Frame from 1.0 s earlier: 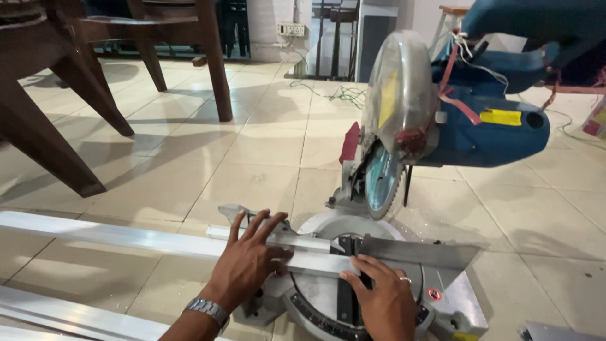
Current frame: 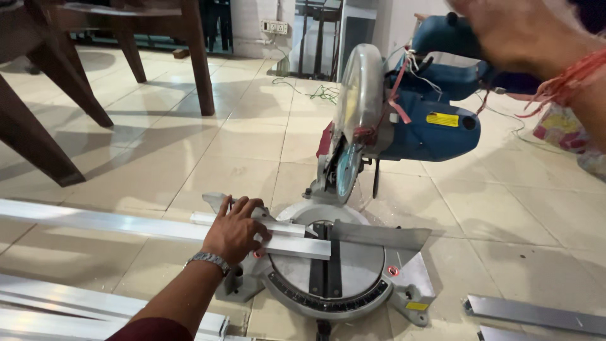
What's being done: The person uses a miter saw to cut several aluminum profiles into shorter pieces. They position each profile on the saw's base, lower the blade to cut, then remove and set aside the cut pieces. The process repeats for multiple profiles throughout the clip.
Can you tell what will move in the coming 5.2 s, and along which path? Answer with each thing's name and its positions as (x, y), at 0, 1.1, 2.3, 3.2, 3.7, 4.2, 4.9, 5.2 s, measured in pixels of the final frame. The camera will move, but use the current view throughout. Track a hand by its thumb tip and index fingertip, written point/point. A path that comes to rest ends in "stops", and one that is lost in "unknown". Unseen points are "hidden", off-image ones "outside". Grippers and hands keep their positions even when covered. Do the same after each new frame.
blue and silver miter saw: (390, 118) (387, 202) (385, 207) (384, 206) (383, 208) (379, 208) (385, 190) (374, 191)
long silver aluminum profile: (159, 228) (131, 228) (152, 230) (149, 228) (150, 231) (156, 229) (167, 230) (186, 231)
right hand: (480, 32)/(462, 6) (494, 204)/(486, 196) (473, 209)/(476, 195) (470, 210)/(478, 202) (467, 213)/(478, 206) (466, 217)/(469, 199) (477, 178)/(479, 170) (459, 176)/(473, 177)

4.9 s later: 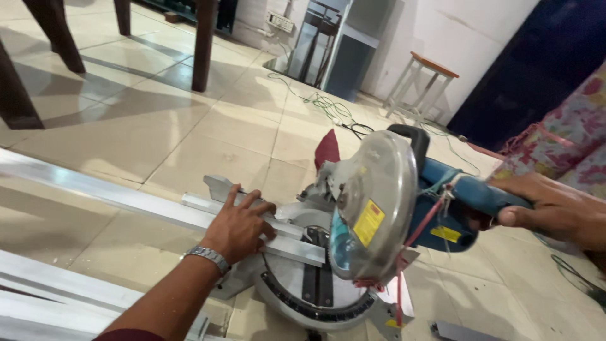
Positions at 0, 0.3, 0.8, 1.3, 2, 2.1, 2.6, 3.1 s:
blue and silver miter saw: (401, 210) (399, 210) (404, 207) (395, 221) (393, 226) stops
long silver aluminum profile: (159, 207) (180, 213) (149, 204) (143, 202) stops
right hand: (492, 216)/(485, 209) (486, 212)/(488, 215) (490, 201)/(500, 209) (472, 232)/(482, 236) (465, 245)/(470, 241) stops

